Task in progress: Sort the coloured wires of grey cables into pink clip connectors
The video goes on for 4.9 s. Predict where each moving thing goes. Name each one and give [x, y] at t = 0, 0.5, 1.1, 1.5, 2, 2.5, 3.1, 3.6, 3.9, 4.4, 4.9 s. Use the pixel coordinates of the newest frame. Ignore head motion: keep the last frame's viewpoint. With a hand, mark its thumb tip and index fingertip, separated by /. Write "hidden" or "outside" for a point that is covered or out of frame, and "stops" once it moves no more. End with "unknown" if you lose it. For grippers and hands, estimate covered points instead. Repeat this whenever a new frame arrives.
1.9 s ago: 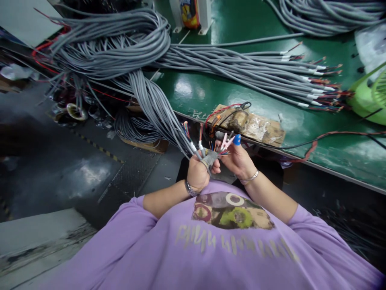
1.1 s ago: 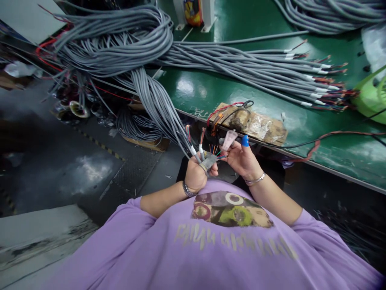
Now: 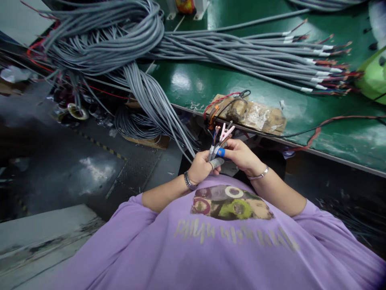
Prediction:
bunch of grey cables with coloured wire ends: [212, 153] [204, 148] [197, 146] [193, 144] [201, 144] [204, 143] [203, 143] [204, 145] [198, 147] [199, 142] [202, 144]
left hand: [226, 161]/[218, 163] [220, 151]/[215, 157] [213, 145]/[210, 151] [210, 144]/[207, 150] [219, 149]/[215, 154] [222, 149]/[216, 154] [221, 146]/[216, 152] [221, 148]/[216, 154] [216, 149]/[212, 156] [217, 143]/[214, 149] [219, 145]/[215, 152]
right hand: [216, 153]/[218, 153] [219, 148]/[222, 149] [218, 146]/[221, 147] [217, 154]/[221, 154] [236, 122]/[221, 135] [236, 120]/[222, 132] [237, 122]/[222, 135] [237, 120]/[223, 131] [241, 120]/[222, 132] [234, 122]/[224, 133] [232, 123]/[223, 130]

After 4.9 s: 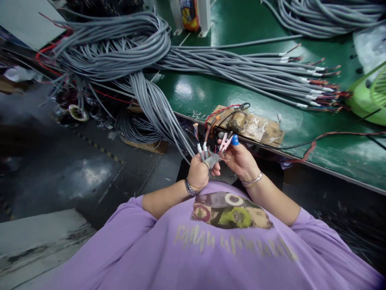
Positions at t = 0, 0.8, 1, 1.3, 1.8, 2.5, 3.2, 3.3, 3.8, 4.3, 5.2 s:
bunch of grey cables with coloured wire ends: [203, 152] [211, 160] [203, 159] [204, 152] [207, 152] [202, 155] [196, 153] [197, 153] [201, 156] [197, 155] [206, 156]
left hand: [220, 154]/[215, 160] [224, 164]/[219, 170] [219, 162]/[214, 167] [221, 155]/[215, 161] [224, 156]/[218, 161] [218, 158]/[213, 165] [212, 155]/[209, 160] [213, 156]/[210, 162] [217, 160]/[212, 166] [213, 156]/[211, 162] [219, 160]/[214, 167]
right hand: [232, 133]/[224, 139] [220, 159]/[220, 160] [225, 150]/[226, 153] [234, 135]/[223, 146] [236, 130]/[222, 140] [221, 162]/[222, 160] [219, 159]/[221, 160] [220, 157]/[219, 156] [220, 160]/[220, 158] [220, 158]/[223, 160] [219, 159]/[221, 158]

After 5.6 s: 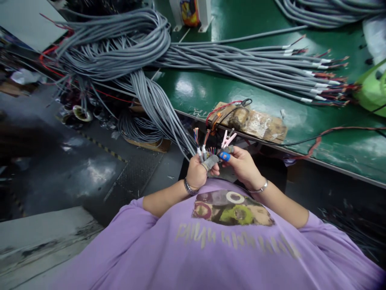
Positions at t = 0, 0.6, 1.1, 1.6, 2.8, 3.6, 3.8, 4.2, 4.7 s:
bunch of grey cables with coloured wire ends: [203, 154] [204, 155] [200, 153] [203, 149] [203, 148] [208, 157] [214, 157] [211, 157] [206, 150]
left hand: [217, 155]/[215, 164] [217, 156]/[215, 165] [215, 154]/[213, 162] [221, 149]/[217, 157] [220, 148]/[217, 157] [223, 160]/[218, 166] [228, 164]/[221, 170] [225, 160]/[220, 168] [224, 153]/[220, 159]
right hand: [219, 155]/[222, 155] [217, 155]/[221, 156] [221, 153]/[224, 155] [238, 128]/[223, 140] [234, 130]/[226, 141] [223, 155]/[224, 157] [222, 156]/[222, 157] [221, 156]/[223, 158] [236, 128]/[226, 141]

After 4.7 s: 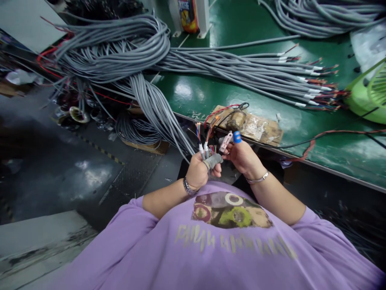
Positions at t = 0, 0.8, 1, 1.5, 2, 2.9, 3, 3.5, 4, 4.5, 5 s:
bunch of grey cables with coloured wire ends: [204, 152] [200, 155] [199, 151] [205, 151] [204, 154] [215, 170] [214, 168] [211, 167] [199, 160] [206, 159] [203, 158]
left hand: [222, 155]/[218, 162] [217, 157]/[213, 163] [216, 151]/[211, 158] [220, 150]/[215, 155] [218, 155]/[212, 160] [228, 177]/[221, 178] [223, 172]/[221, 177] [224, 174]/[215, 171] [212, 159]/[208, 163] [219, 161]/[214, 168] [217, 158]/[212, 164]
right hand: [234, 131]/[224, 144] [242, 130]/[224, 144] [235, 130]/[224, 143] [235, 131]/[219, 142] [241, 130]/[221, 141] [224, 168]/[224, 164] [222, 169]/[223, 167] [221, 165]/[223, 166] [216, 165]/[219, 167] [214, 159]/[216, 158] [217, 155]/[220, 158]

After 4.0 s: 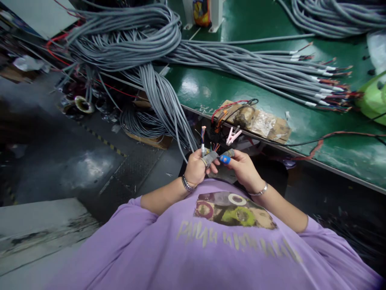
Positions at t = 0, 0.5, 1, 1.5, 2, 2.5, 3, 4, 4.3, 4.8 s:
bunch of grey cables with coloured wire ends: [204, 153] [211, 153] [209, 151] [204, 149] [206, 151] [204, 149] [204, 150] [212, 146] [215, 146] [210, 149]
left hand: [217, 153]/[213, 157] [224, 155]/[218, 161] [223, 152]/[217, 158] [217, 148]/[214, 152] [219, 151]/[214, 157] [217, 150]/[214, 153] [217, 151]/[212, 155] [228, 151]/[220, 155] [229, 152]/[223, 156] [225, 155]/[219, 159]
right hand: [221, 158]/[224, 161] [219, 152]/[222, 152] [223, 148]/[225, 152] [220, 155]/[224, 158] [220, 151]/[223, 152] [221, 151]/[226, 156] [224, 148]/[225, 153] [245, 123]/[229, 133] [241, 123]/[230, 133] [245, 123]/[228, 136]

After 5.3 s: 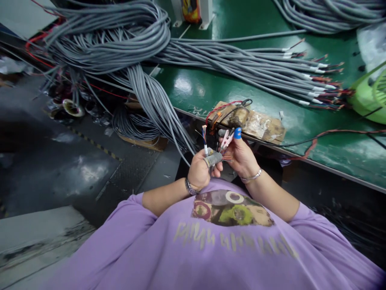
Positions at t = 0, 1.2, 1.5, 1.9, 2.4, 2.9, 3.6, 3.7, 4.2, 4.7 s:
right hand: [239, 124]/[225, 136] [238, 127]/[223, 140] [238, 124]/[226, 136] [246, 128]/[224, 142] [236, 133]/[227, 141] [219, 156]/[219, 154] [234, 136]/[225, 145] [232, 135]/[225, 145] [240, 126]/[224, 138] [241, 130]/[223, 147]

